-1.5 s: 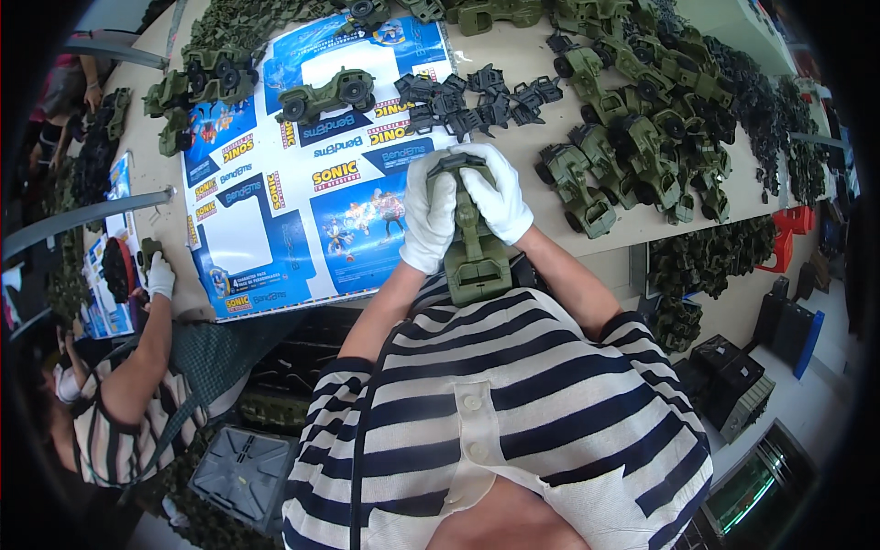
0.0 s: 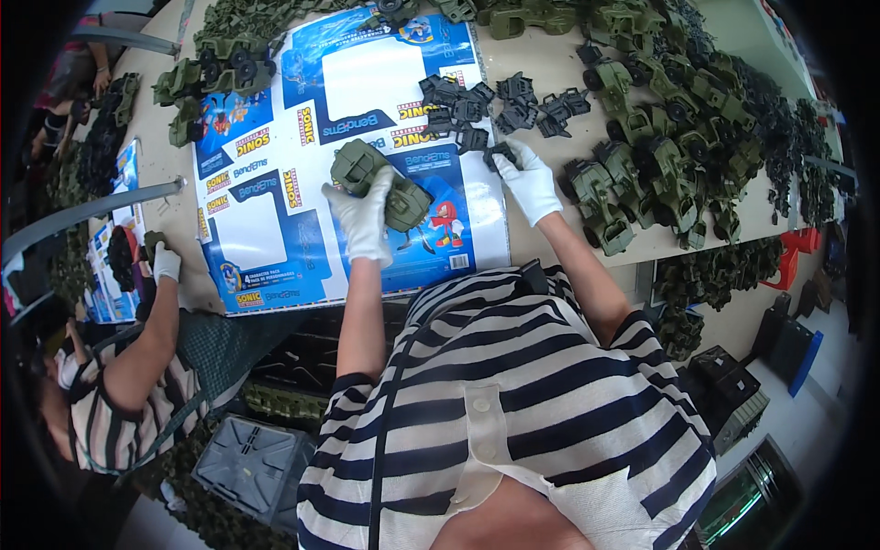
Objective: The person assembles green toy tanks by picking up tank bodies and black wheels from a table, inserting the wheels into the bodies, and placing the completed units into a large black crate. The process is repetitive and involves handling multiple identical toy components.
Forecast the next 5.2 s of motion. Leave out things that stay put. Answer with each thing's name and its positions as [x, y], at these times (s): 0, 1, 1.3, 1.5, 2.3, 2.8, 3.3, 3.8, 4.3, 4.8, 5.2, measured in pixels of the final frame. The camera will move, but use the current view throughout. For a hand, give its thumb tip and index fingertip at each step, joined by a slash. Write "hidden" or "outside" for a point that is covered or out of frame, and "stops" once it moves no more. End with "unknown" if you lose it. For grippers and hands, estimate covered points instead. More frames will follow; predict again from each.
green toy vehicle: [381, 186] [434, 212] [467, 258] [468, 264] [510, 273] [526, 279] [723, 134] hidden hidden hidden hidden
green toy vehicle: [228, 63] [228, 63] [228, 63] [228, 63] [228, 63] [228, 63] [228, 63] [230, 71] [338, 187] [379, 193] [441, 260]
black plastic toy part: [500, 155] [499, 180] [499, 186] [496, 195] [528, 233] hidden hidden hidden hidden hidden hidden
black plastic toy part: hidden hidden hidden hidden hidden hidden hidden hidden [470, 147] [495, 178] [508, 183]
left hand: [390, 173]/[326, 182] [441, 216]/[428, 173] [473, 265]/[463, 212] [475, 265]/[460, 213] [482, 288]/[483, 222] [473, 283]/[510, 236] [411, 158]/[388, 109] [263, 73]/[229, 95] [379, 176]/[342, 194] [370, 222]/[363, 170] [441, 279]/[438, 231]
right hand: [496, 157]/[502, 143] [502, 192]/[494, 173] [517, 202]/[499, 176] [519, 209]/[497, 185] [520, 186]/[504, 207] [528, 201]/[505, 207] [710, 146]/[707, 133] [630, 132]/[632, 121] [467, 153]/[481, 141] [509, 198]/[507, 174] [516, 200]/[500, 171]

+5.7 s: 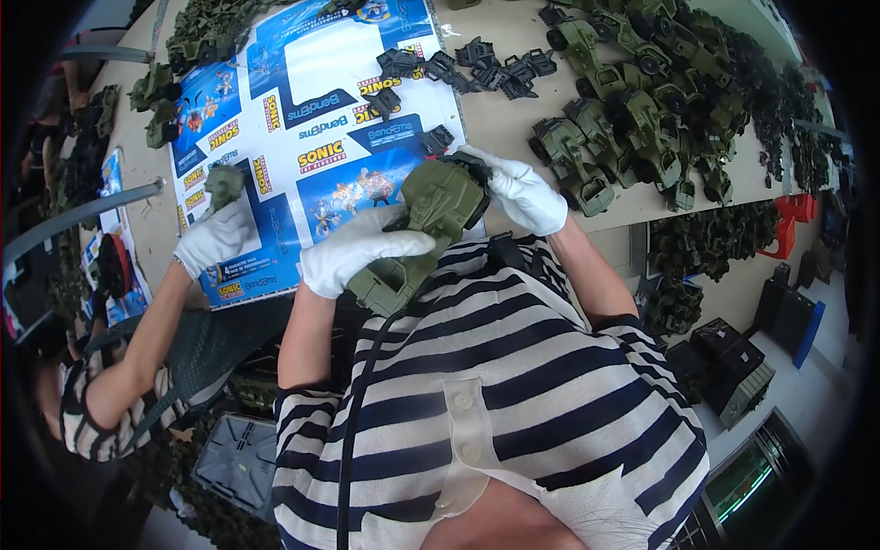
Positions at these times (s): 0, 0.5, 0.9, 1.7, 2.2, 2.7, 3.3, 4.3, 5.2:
green toy vehicle: [419, 234] [423, 233] [461, 232] [484, 265] [473, 230] hidden hidden hidden hidden
green toy vehicle: hidden [255, 205] [255, 205] [255, 205] [255, 205] [259, 191] [292, 194] [323, 201] [383, 223]
black plastic toy part: [437, 139] [437, 139] [437, 139] [437, 139] [437, 139] [437, 139] [435, 152] [451, 113] [447, 143]
left hand: [431, 243]/[432, 222] [429, 238]/[437, 223] [453, 260]/[427, 221] [462, 292]/[447, 247] [431, 246]/[431, 168] [281, 202]/[240, 191] [314, 220]/[266, 184] [323, 200]/[300, 198] [396, 224]/[386, 200]
right hand: [494, 175]/[457, 154] [491, 172]/[459, 153] [470, 136]/[448, 151] [481, 189]/[478, 242] [508, 139]/[490, 173] [501, 139]/[500, 119] [448, 160]/[443, 146] [468, 123]/[458, 106] [459, 158]/[446, 136]

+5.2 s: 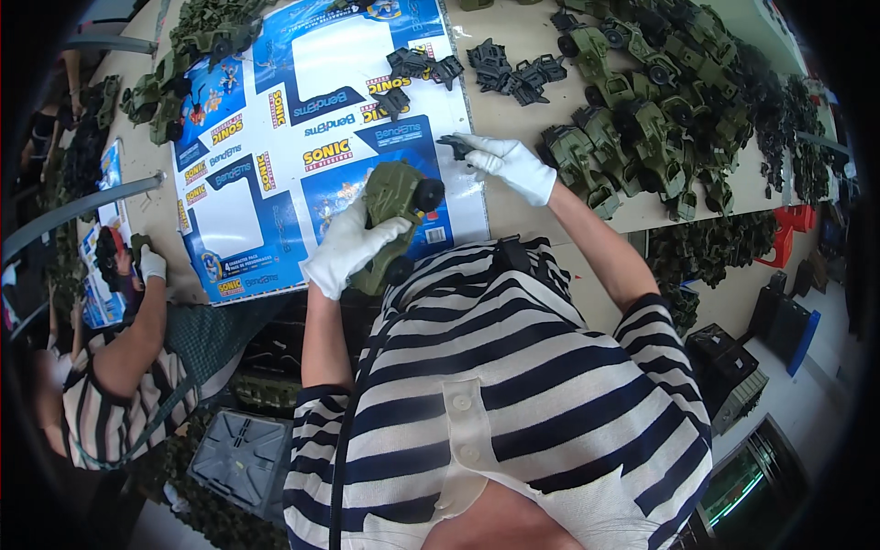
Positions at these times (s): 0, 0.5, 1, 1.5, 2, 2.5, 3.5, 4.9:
green toy vehicle: [389, 224] [418, 236] [462, 235] [475, 273] [484, 271] [587, 130] hidden hidden
green toy vehicle: hidden hidden hidden hidden hidden hidden [248, 71] [420, 190]
black plastic toy part: [457, 146] [451, 163] [496, 203] hidden hidden hidden hidden hidden
left hand: [403, 226]/[393, 200] [438, 232]/[423, 216] [456, 266]/[434, 199] [441, 290]/[446, 225] [444, 285]/[460, 212] [416, 224]/[380, 147] [250, 82]/[243, 80] [424, 209]/[407, 153]
right hand: [468, 161]/[455, 138] [470, 172]/[448, 156] [464, 137]/[456, 176] [474, 175]/[459, 207] [489, 181]/[459, 213] [659, 118]/[632, 120] [496, 136]/[497, 135] [486, 151]/[519, 166]

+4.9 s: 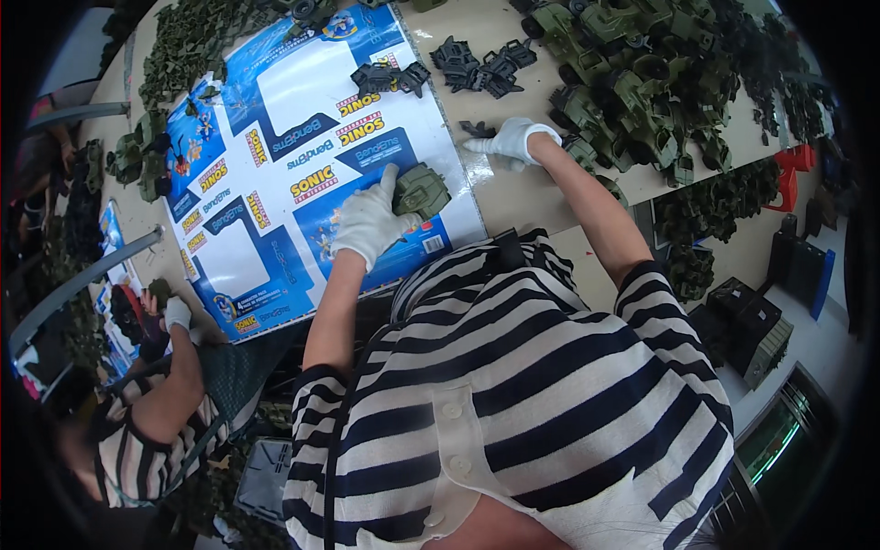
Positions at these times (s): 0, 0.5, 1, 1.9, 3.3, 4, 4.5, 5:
green toy vehicle: [408, 203] [406, 208] [398, 222] [370, 257] [404, 252] [455, 219] [456, 241] [613, 46]
black plastic toy part: [478, 131] [457, 148] [445, 166] [419, 175] [418, 172] [431, 132] [429, 165] hidden
left hand: [416, 222]/[388, 170] [415, 225]/[386, 176] [418, 224]/[402, 198] [389, 261]/[369, 234] [425, 249]/[401, 215] [456, 195]/[385, 137] [442, 190]/[415, 157] [318, 169]/[293, 158]
right hand: [466, 152]/[503, 159] [468, 151]/[473, 126] [460, 174]/[460, 165] [432, 167]/[447, 152] [440, 175]/[415, 161] [458, 113]/[418, 131] [449, 168]/[438, 154] [673, 28]/[662, 34]

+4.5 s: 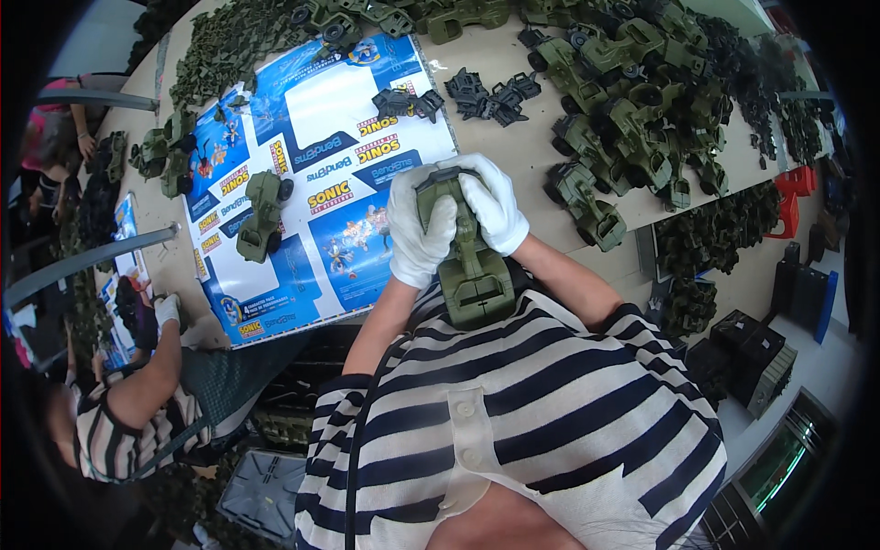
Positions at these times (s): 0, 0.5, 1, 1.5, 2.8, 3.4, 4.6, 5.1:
green toy vehicle: [463, 247] [615, 78] hidden hidden hidden hidden hidden hidden
green toy vehicle: [261, 216] [261, 216] [279, 211] [311, 218] [386, 228] [385, 228] [430, 241] [430, 242]
green toy vehicle: [586, 205] [586, 205] [584, 200] [664, 62] hidden hidden hidden hidden
black plastic toy part: hidden hidden hidden hidden [509, 114] [507, 127] [458, 163] [457, 170]
left hand: [453, 197]/[431, 169] [340, 177]/[317, 166] [295, 213]/[272, 203] [324, 213]/[302, 204] [404, 225]/[379, 199] [400, 223]/[380, 199] [444, 233]/[437, 201] [450, 230]/[446, 200]
right hand: [460, 180]/[451, 167] [667, 58]/[660, 65] [586, 230]/[628, 197] [655, 102]/[689, 76] [506, 118]/[518, 104] [503, 135]/[528, 111] [481, 168]/[450, 159] [479, 164]/[449, 162]

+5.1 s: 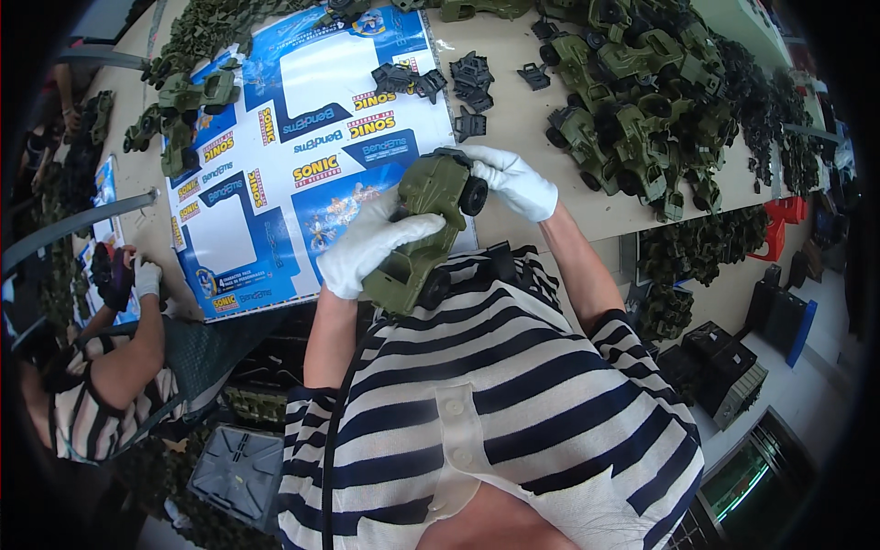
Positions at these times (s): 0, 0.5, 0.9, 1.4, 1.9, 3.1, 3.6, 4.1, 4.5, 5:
green toy vehicle: [419, 231] [443, 220] [449, 224] hidden hidden hidden hidden hidden hidden hidden
green toy vehicle: [177, 143] [177, 143] [177, 143] [177, 143] [215, 144] [433, 234] [434, 238] [436, 233] [457, 208] [447, 232]
black plastic toy part: [452, 157] [434, 142] [446, 150] hidden hidden hidden hidden hidden hidden hidden
black plastic toy part: [470, 125] [470, 125] [470, 125] [470, 125] [469, 123] [459, 154] [460, 158] [461, 153] [453, 133] [439, 159]
left hand: [441, 220]/[438, 188] [422, 167]/[418, 131] [421, 154]/[434, 147] [250, 136]/[234, 134] [227, 178]/[210, 164] [448, 223]/[416, 166] [455, 226]/[421, 167] [458, 217]/[424, 164] [478, 198]/[404, 140] [434, 174]/[426, 152]
right hand: [477, 154]/[445, 147] [450, 160]/[438, 128] [449, 164]/[452, 143] [719, 38]/[713, 36] [474, 131]/[496, 121] [480, 155]/[451, 143] [484, 160]/[449, 154] [484, 160]/[457, 145] [486, 132]/[447, 130] [450, 172]/[443, 150]

